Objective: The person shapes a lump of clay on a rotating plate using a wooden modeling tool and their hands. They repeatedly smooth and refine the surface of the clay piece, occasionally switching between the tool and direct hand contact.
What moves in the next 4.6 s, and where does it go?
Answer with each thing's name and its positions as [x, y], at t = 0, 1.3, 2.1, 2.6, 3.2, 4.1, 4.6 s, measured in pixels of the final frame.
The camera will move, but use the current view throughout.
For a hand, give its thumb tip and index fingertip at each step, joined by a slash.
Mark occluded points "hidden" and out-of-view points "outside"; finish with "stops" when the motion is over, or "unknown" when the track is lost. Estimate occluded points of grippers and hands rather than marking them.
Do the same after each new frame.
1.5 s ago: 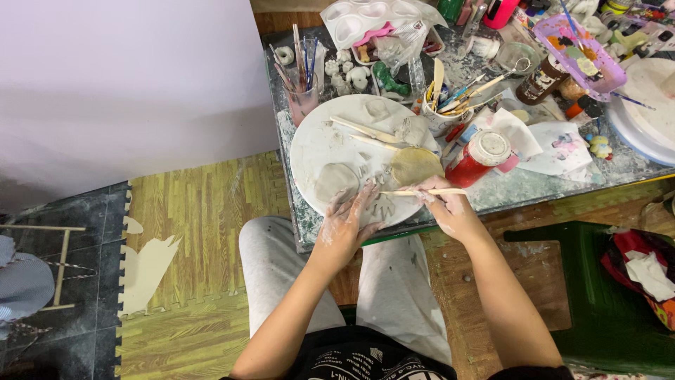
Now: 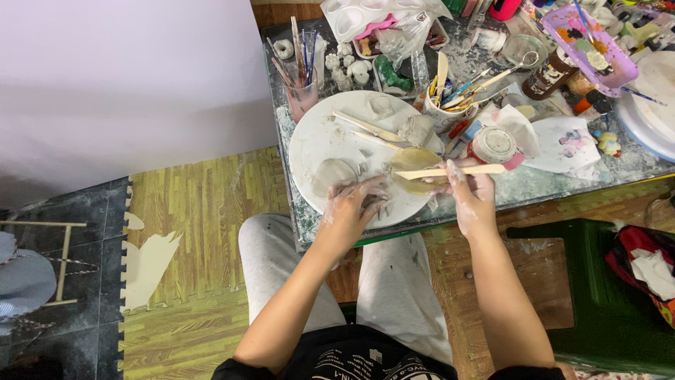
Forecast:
wooden modeling tool with angled blade: [450, 171] [412, 146] stops
small spiky clay piece: [376, 202] [379, 192] [373, 190] [352, 180] [346, 181] [362, 176] [364, 174]
left hand: [382, 206]/[382, 177] [372, 190]/[369, 162] [362, 189]/[359, 161] [340, 175]/[336, 154] [333, 179]/[330, 157] [351, 175]/[351, 157] [353, 175]/[352, 156]
right hand: [452, 169]/[446, 167] [385, 230]/[391, 206] [371, 228]/[371, 218] [406, 227]/[409, 212] [418, 216]/[414, 199] [405, 168]/[395, 154] [401, 172]/[391, 163]

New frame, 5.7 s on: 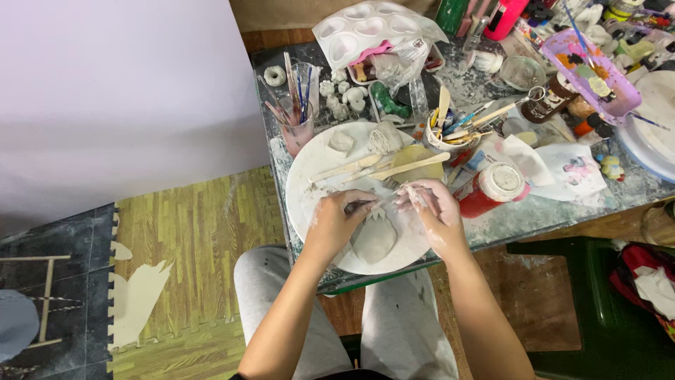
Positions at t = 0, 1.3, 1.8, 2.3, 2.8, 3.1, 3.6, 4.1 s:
left hand: [370, 210]/[374, 198] [366, 227]/[366, 204] [360, 231]/[348, 190] [362, 235]/[345, 193] [372, 237]/[350, 193] [372, 237]/[352, 192] [368, 230]/[364, 202] [402, 248]/[403, 230]
right hand: [413, 198]/[410, 185] [397, 239]/[393, 230] [403, 239]/[398, 232] [428, 226]/[421, 217] [400, 232]/[397, 230] [407, 225]/[400, 218] [431, 232]/[421, 224] [423, 242]/[413, 238]

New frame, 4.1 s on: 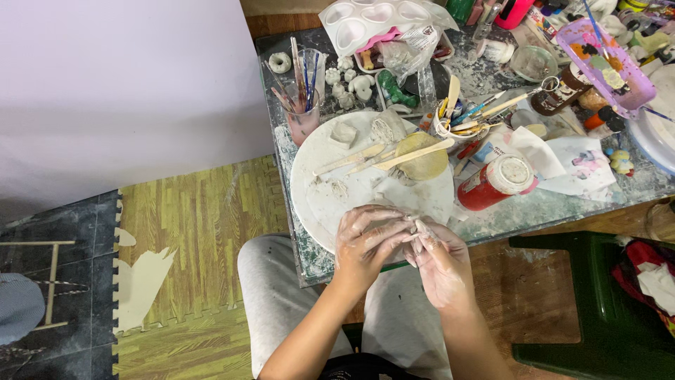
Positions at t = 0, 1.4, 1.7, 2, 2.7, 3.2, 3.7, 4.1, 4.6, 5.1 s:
left hand: [406, 240]/[407, 222] [389, 230]/[394, 227] [389, 226]/[394, 224] [370, 219]/[375, 213] [391, 235]/[388, 222] [358, 233]/[388, 226] [346, 218]/[354, 198] [353, 226]/[362, 211] stops
right hand: [427, 234]/[417, 230] [402, 252]/[406, 235] [394, 251]/[402, 234] [410, 248]/[418, 225] [399, 245]/[406, 228] [401, 239]/[405, 223] [402, 235]/[406, 223] [392, 223]/[390, 213] [394, 223]/[392, 213] [391, 229]/[393, 223]

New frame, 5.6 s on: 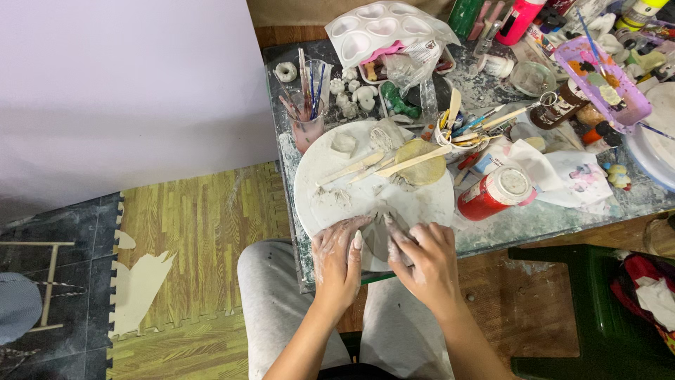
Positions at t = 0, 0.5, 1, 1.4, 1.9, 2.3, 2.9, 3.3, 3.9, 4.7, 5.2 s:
left hand: [358, 239]/[367, 219] [359, 237]/[365, 219] [362, 239]/[364, 217] [379, 240]/[381, 204] [376, 245]/[376, 198] [380, 242]/[372, 197] [377, 241]/[366, 193] [378, 239]/[358, 195] [370, 241]/[354, 191] stops
right hand: [393, 248]/[393, 232] [397, 244]/[396, 217] [398, 246]/[389, 220] [396, 259]/[398, 245] [404, 251]/[400, 237] [402, 250]/[397, 234] [403, 241]/[400, 232] [406, 241]/[399, 225] [403, 237]/[400, 227] [398, 248]/[404, 240] [414, 229]/[401, 216]

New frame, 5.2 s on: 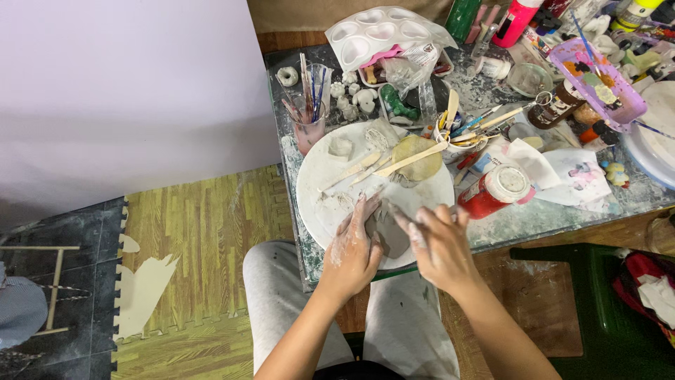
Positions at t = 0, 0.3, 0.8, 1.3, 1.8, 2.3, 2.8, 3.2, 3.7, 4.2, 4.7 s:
wooden modeling tool with angled blade: [411, 159] [411, 159] [411, 159] [411, 159] [411, 161] [425, 169] [476, 215] [451, 234] [427, 255] [415, 249] [444, 253]
left hand: [375, 244]/[359, 196] [376, 244]/[360, 195] [376, 243]/[361, 195] [376, 244]/[359, 195] [373, 243]/[364, 195] [367, 242]/[368, 192] [373, 245]/[372, 198] [373, 245]/[356, 194] [377, 245]/[377, 201] stops
right hand: [415, 229]/[402, 216] [408, 229]/[397, 215] [401, 232]/[401, 232] [404, 234]/[398, 221] [435, 171]/[424, 147] [436, 172]/[439, 166] [494, 216]/[494, 208] [447, 234]/[462, 227] [424, 256]/[426, 250] [409, 248]/[413, 239] [440, 250]/[441, 247]

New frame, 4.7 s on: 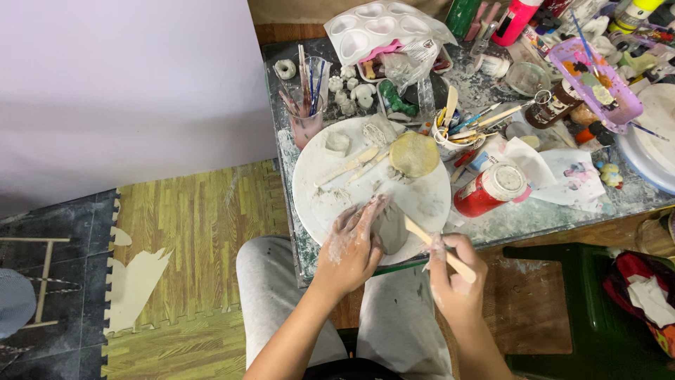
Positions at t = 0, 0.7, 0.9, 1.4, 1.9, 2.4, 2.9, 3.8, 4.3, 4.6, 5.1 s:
wooden modeling tool with angled blade: [440, 250] [430, 244] [436, 251] [419, 251] [435, 246] [444, 233] [447, 232] [481, 231] [471, 228] [482, 231] [472, 217]
left hand: [374, 244]/[373, 199] [376, 249]/[377, 206] [375, 249]/[380, 206] [382, 253]/[381, 212] [378, 246]/[371, 203] [382, 243]/[374, 198] [383, 249]/[374, 200] [362, 227]/[369, 180] [370, 244]/[381, 201] [364, 241]/[372, 200] [376, 270]/[370, 234]
right hand: [435, 247]/[436, 244] [423, 243]/[425, 241] [431, 248]/[433, 249] [413, 245]/[417, 247] [429, 241]/[432, 238] [438, 228]/[440, 227] [442, 228]/[442, 216] [496, 237]/[481, 205] [460, 243]/[456, 214] [475, 234]/[465, 231] [473, 244]/[474, 211]

